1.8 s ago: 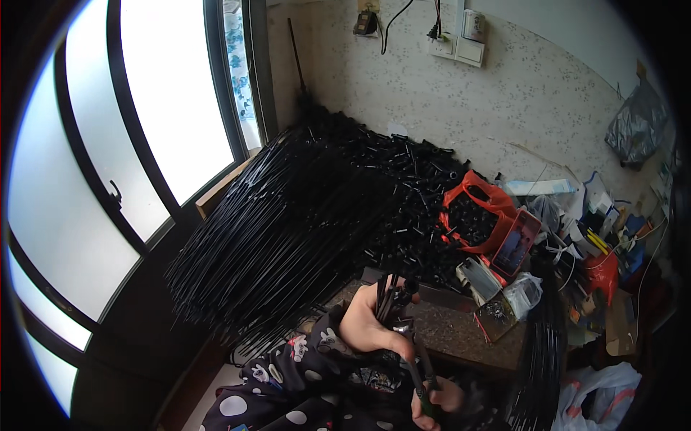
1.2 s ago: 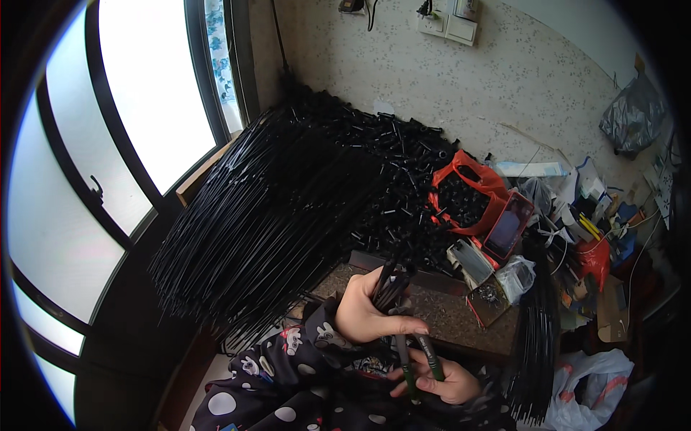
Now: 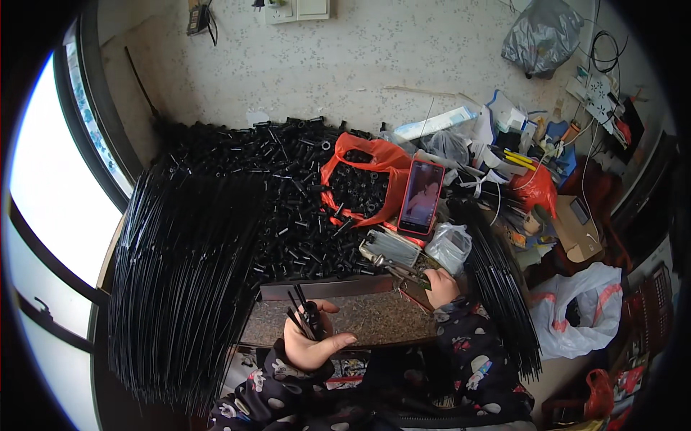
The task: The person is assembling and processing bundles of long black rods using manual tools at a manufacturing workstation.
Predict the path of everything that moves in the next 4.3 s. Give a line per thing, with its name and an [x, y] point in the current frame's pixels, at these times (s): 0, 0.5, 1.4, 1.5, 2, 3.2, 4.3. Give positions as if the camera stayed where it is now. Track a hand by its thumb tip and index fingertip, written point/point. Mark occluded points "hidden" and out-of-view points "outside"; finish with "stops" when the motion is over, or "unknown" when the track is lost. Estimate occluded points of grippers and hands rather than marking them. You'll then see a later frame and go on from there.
green-handled pincers: [405, 274] [466, 284] [433, 319] [432, 318] [394, 296] [349, 374] [386, 320]
bundle of long black rods: [308, 318] [372, 369] [334, 364] [334, 363] [323, 368] [256, 350] [364, 372]
left hand: [351, 338]/[332, 310] [398, 389]/[373, 322] [375, 389]/[349, 337] [376, 389]/[348, 337] [354, 405]/[338, 335] [316, 365]/[291, 352] [255, 360]/[275, 353]
right hand: [425, 284]/[426, 273] [397, 329]/[410, 315] [353, 377]/[366, 360] [352, 378]/[365, 360] [351, 369]/[360, 354] [346, 401]/[346, 377] [546, 334]/[526, 298]

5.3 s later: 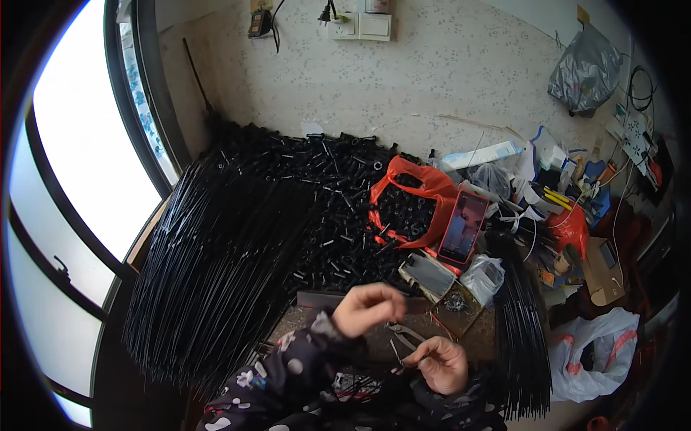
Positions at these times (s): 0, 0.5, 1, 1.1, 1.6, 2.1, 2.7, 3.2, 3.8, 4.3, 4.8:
green-handled pincers: [408, 337] [408, 337] [408, 337] [408, 337] [408, 337] [408, 337] [408, 337] [408, 337] [408, 337] [407, 341] [393, 351]
bundle of long black rods: [378, 381] [373, 381] [367, 380] [354, 391] [339, 415] [363, 399] [390, 380] [378, 400] [352, 409] [309, 378] [314, 355]
small black plastic hub: hidden hidden [383, 350] [370, 368] [351, 390] [373, 378] [395, 365] [380, 385] [350, 396] [309, 373] [309, 371]
left hand: [399, 307]/[402, 305] [400, 218]/[397, 209] [369, 343]/[379, 330] [356, 370]/[365, 361] [343, 391]/[352, 384] [366, 394]/[372, 389] [384, 378]/[379, 373] [382, 397]/[375, 381] [336, 399]/[365, 390] [315, 378]/[332, 369] [312, 336]/[341, 324]
right hand: [416, 365]/[412, 360] [434, 327]/[430, 326] [389, 371]/[387, 363] [381, 384]/[379, 374] [367, 400]/[371, 385] [380, 394]/[371, 373] [399, 373]/[403, 354] [385, 390]/[388, 373] [367, 404]/[381, 388] [408, 371]/[411, 355] [402, 404]/[409, 395]

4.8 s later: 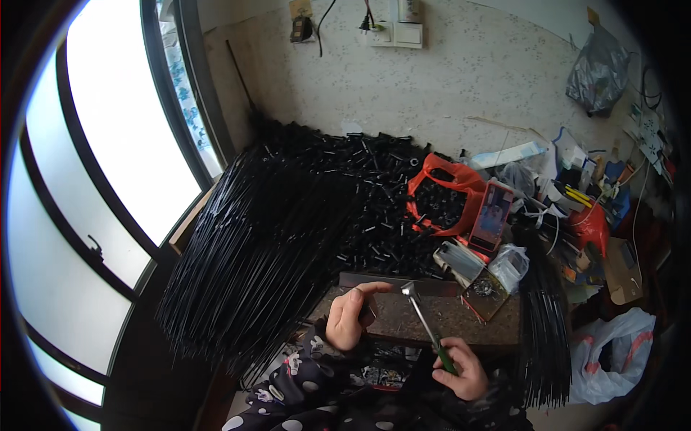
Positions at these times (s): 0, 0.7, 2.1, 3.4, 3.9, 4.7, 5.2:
green-handled pincers: [428, 326] [401, 362] [413, 358] [464, 290] [504, 285] [510, 326] [496, 313]
bundle of long black rods: [364, 314] [360, 327] [376, 325] [394, 322] [424, 340] [410, 352] [410, 349]
small black plastic hub: [360, 325] [360, 320] [374, 319] [392, 319] [423, 336] [407, 348] [408, 345]
left hand: [365, 294]/[388, 287] [370, 314]/[387, 306] [413, 343]/[394, 314] [426, 328]/[417, 301] [454, 346]/[447, 304] [445, 366]/[433, 310] [443, 361]/[428, 307]
right hand: [435, 374]/[441, 366] [418, 384]/[422, 354] [418, 389]/[406, 372] [481, 299]/[482, 291] [456, 322]/[464, 314] [432, 346]/[451, 333] [422, 350]/[439, 336]

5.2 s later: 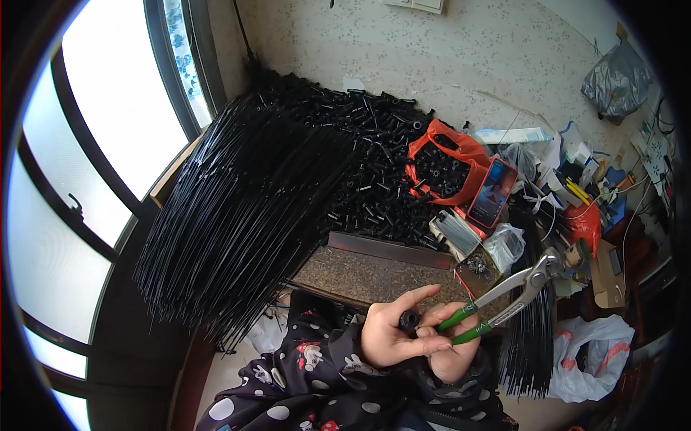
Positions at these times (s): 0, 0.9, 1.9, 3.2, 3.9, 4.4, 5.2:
green-handled pincers: [505, 296] [415, 320] [418, 341] [406, 338] [416, 290] [424, 289] [424, 289]
bundle of long black rods: [409, 325] [341, 292] [377, 311] [363, 310] [327, 310] [364, 314] hidden
small black plastic hub: [408, 320] [338, 284] [375, 305] [361, 302] [327, 304] hidden hidden
left hand: [444, 341]/[433, 280] [382, 314]/[372, 244] [412, 323]/[406, 293] [408, 325]/[391, 302] [345, 308]/[363, 294] [180, 231]/[242, 169] [314, 238]/[312, 230]
right hand: [422, 328]/[442, 313] [422, 353]/[416, 349] [425, 373]/[412, 346] [406, 355]/[411, 330] [416, 305]/[433, 301] [400, 365]/[408, 316] [508, 292]/[521, 273]

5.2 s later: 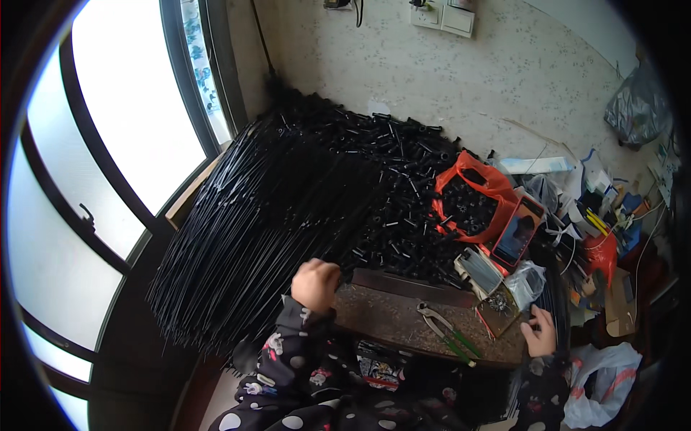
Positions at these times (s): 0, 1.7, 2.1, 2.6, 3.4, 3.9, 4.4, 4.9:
bundle of long black rods: hidden [325, 144] [403, 133] [456, 236] [425, 312] [418, 313] stops
left hand: [338, 274]/[335, 266] [321, 174]/[313, 182] [406, 151]/[406, 160] [464, 250]/[470, 238] [418, 354]/[430, 341] [407, 362]/[427, 357] [412, 360]/[426, 355] [412, 359]/[426, 349]
right hand: [525, 326]/[538, 306] [436, 338]/[435, 323] [453, 339]/[453, 323] [425, 338]/[438, 308] [484, 257]/[448, 257] [455, 283]/[428, 292] [446, 292]/[431, 291] [418, 361]/[417, 343]

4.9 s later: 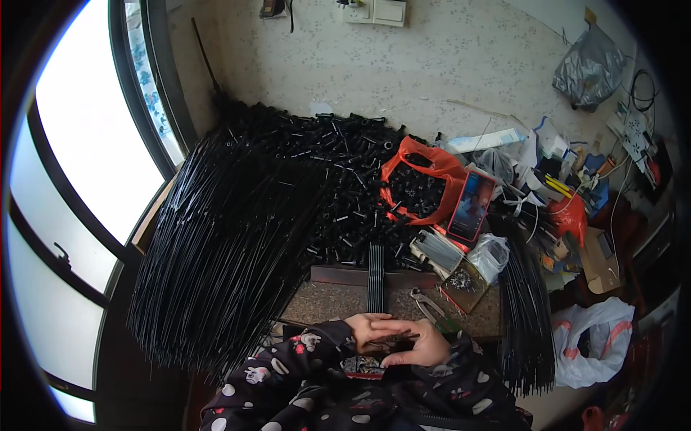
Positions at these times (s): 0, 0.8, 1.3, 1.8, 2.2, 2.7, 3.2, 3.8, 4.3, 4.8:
bundle of long black rods: [377, 302] [373, 286] [380, 280] [373, 281] [372, 286] [366, 290] [370, 293] [368, 300] stops
left hand: [385, 348]/[397, 336] [402, 342]/[418, 327] [404, 330]/[415, 317] [404, 316]/[412, 304] [411, 331]/[417, 315] [411, 340]/[421, 320] [402, 343]/[411, 319] [365, 344]/[379, 313] [366, 349]/[375, 320] [369, 356]/[376, 320]
right hand: [385, 348]/[381, 330] [414, 261]/[408, 251] [439, 256]/[439, 251] [435, 319]/[427, 303] [440, 328]/[424, 315] [429, 326]/[421, 318] [405, 334]/[387, 315] [407, 304]/[400, 304] [435, 255]/[434, 252] [429, 245]/[429, 243]

